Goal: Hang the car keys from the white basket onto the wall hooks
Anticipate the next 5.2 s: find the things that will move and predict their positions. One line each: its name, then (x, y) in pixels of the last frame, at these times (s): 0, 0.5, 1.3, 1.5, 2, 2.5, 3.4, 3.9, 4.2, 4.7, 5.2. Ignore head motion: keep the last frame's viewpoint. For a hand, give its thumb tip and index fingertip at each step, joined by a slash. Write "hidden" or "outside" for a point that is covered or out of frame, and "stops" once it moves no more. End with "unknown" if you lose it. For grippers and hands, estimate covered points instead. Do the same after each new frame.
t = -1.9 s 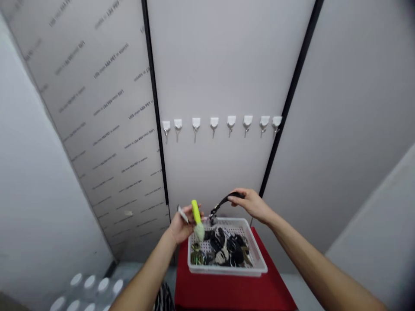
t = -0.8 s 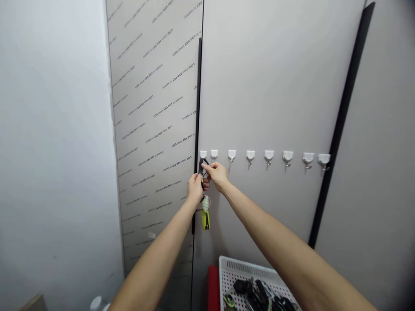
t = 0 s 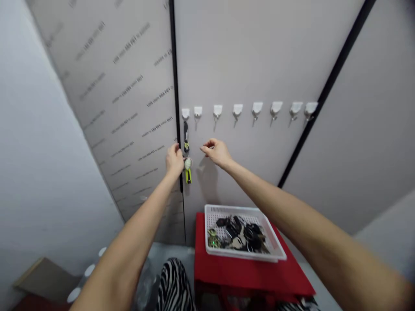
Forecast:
black car fob with leather strap: hidden hidden (235, 225) (234, 224) (230, 204) (222, 204) (199, 152) (201, 157) (199, 152) stops
left hand: (180, 152)/(182, 147) (224, 222)/(228, 216) (234, 229)/(239, 228) (228, 222)/(236, 218) (226, 210)/(228, 199) (217, 213)/(216, 201) (206, 167)/(199, 162) (207, 171)/(199, 167) (206, 180)/(198, 173) (234, 226)/(238, 220) (240, 234)/(245, 237)
right hand: (202, 149)/(204, 151) (244, 222)/(241, 222) (246, 235)/(249, 237) (247, 234)/(247, 234) (237, 216)/(234, 209) (236, 185)/(237, 184) (197, 125)/(200, 125) unknown

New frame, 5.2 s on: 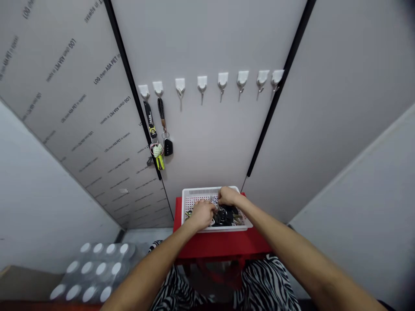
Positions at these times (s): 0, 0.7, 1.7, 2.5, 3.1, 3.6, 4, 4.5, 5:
silver and black keys on metal clip: hidden (214, 210) (210, 206) (194, 144) (183, 126) stops
black-headed keys on metal clip: hidden hidden hidden hidden hidden hidden hidden (229, 206) (217, 194)
left hand: (212, 211)/(217, 213) (206, 213)/(212, 216) (207, 214)/(214, 215) (194, 146)/(196, 143) (181, 126)/(180, 124) (188, 174)/(188, 168) (208, 219)/(211, 214) (209, 220)/(211, 215) unknown
right hand: (220, 203)/(219, 203) (219, 204)/(215, 199) (216, 203)/(213, 201) (188, 126)/(195, 123) (178, 105)/(181, 105) (215, 181)/(213, 179) (226, 213)/(225, 211) (226, 202)/(223, 199) (221, 185)/(221, 182)

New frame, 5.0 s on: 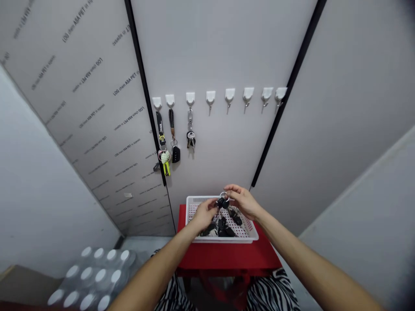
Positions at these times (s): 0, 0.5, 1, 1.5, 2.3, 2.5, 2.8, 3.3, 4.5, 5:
black-headed keys on metal clip: (222, 202) (212, 200) (211, 147) (209, 132) (209, 128) stops
fanned bunch of black and silver keys: hidden hidden hidden hidden hidden hidden (212, 223) (209, 215) (228, 115) (226, 120)
right hand: (227, 193)/(226, 190) (216, 193)/(215, 191) (212, 131)/(211, 132) (209, 113)/(208, 115) (225, 225)/(221, 220) (225, 223)/(220, 219) (229, 220)/(222, 219) (214, 221)/(208, 211) (232, 102)/(230, 106) (235, 107)/(231, 110)

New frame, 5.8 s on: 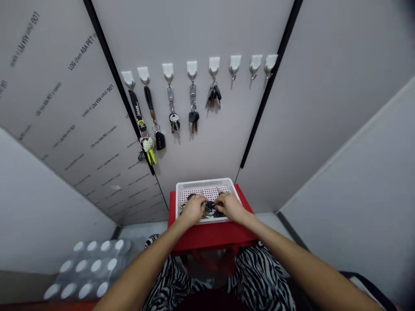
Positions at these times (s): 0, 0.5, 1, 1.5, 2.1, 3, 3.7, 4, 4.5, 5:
ring of large black car keys: (211, 207) (214, 198) (228, 131) (232, 88) (231, 93) stops
black keys on large metal ring: (226, 198) (226, 198) (226, 198) (226, 198) (226, 198) (221, 196) (245, 126) (257, 83) (252, 86) (248, 92)
left hand: (204, 205)/(209, 202) (210, 202)/(214, 194) (227, 131)/(225, 123) (237, 95)/(232, 85) (210, 174)/(210, 166) (214, 203)/(217, 195) (245, 137)/(246, 127) (261, 97)/(258, 82) (244, 115)/(241, 105) (195, 195)/(198, 190)
right hand: (217, 206)/(215, 205) (219, 192)/(216, 196) (234, 116)/(233, 120) (240, 71)/(236, 74) (232, 156)/(227, 154) (226, 192)/(225, 194) (254, 111)/(252, 113) (268, 66)/(262, 66) (259, 77)/(254, 80) (228, 176)/(223, 176)

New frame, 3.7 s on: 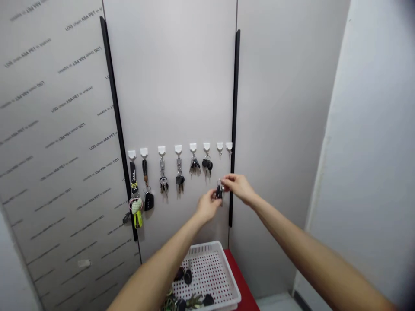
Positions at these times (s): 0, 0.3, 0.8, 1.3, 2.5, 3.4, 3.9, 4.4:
black keys on large metal ring: (219, 191) (222, 161) (221, 159) (220, 163) stops
small black fob with key: (183, 275) (183, 275) (183, 275) (183, 275) (207, 259) (236, 171) (232, 162) (229, 164)
left hand: (220, 201)/(220, 192) (225, 172)/(222, 162) (216, 183)/(214, 174) (179, 270)/(183, 261) (210, 253)/(207, 247) (242, 179)/(241, 168) (239, 170)/(236, 160) (241, 186)/(234, 172)
right hand: (222, 181)/(221, 183) (225, 153)/(222, 153) (224, 156)/(221, 157) (212, 242)/(208, 240) (209, 250)/(208, 248) (242, 160)/(239, 161) (238, 153)/(235, 154) (243, 185)/(241, 179)

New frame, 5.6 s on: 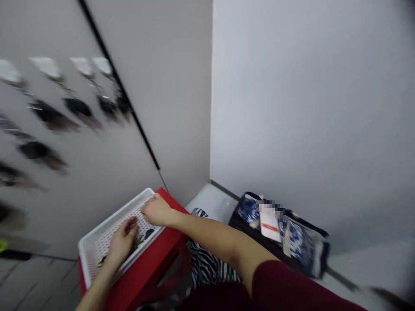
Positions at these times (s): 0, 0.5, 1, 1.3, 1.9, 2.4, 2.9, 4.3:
keys with black lanyard and neon yellow tag: (4, 246) (4, 246) (4, 246) outside outside outside outside (159, 215)
black car fob with leather strap: (5, 212) (5, 212) (5, 212) outside outside outside outside hidden
silver and black keys on metal clip: (10, 175) (10, 175) (10, 175) outside outside (125, 210) (139, 218) hidden
fanned bunch of black and silver keys: (47, 115) (47, 115) (47, 115) (47, 115) (47, 115) (47, 115) (47, 115) (40, 91)
right hand: (145, 218)/(146, 217) outside outside outside outside (93, 220)/(100, 222) (119, 225)/(122, 229) outside/(11, 85)

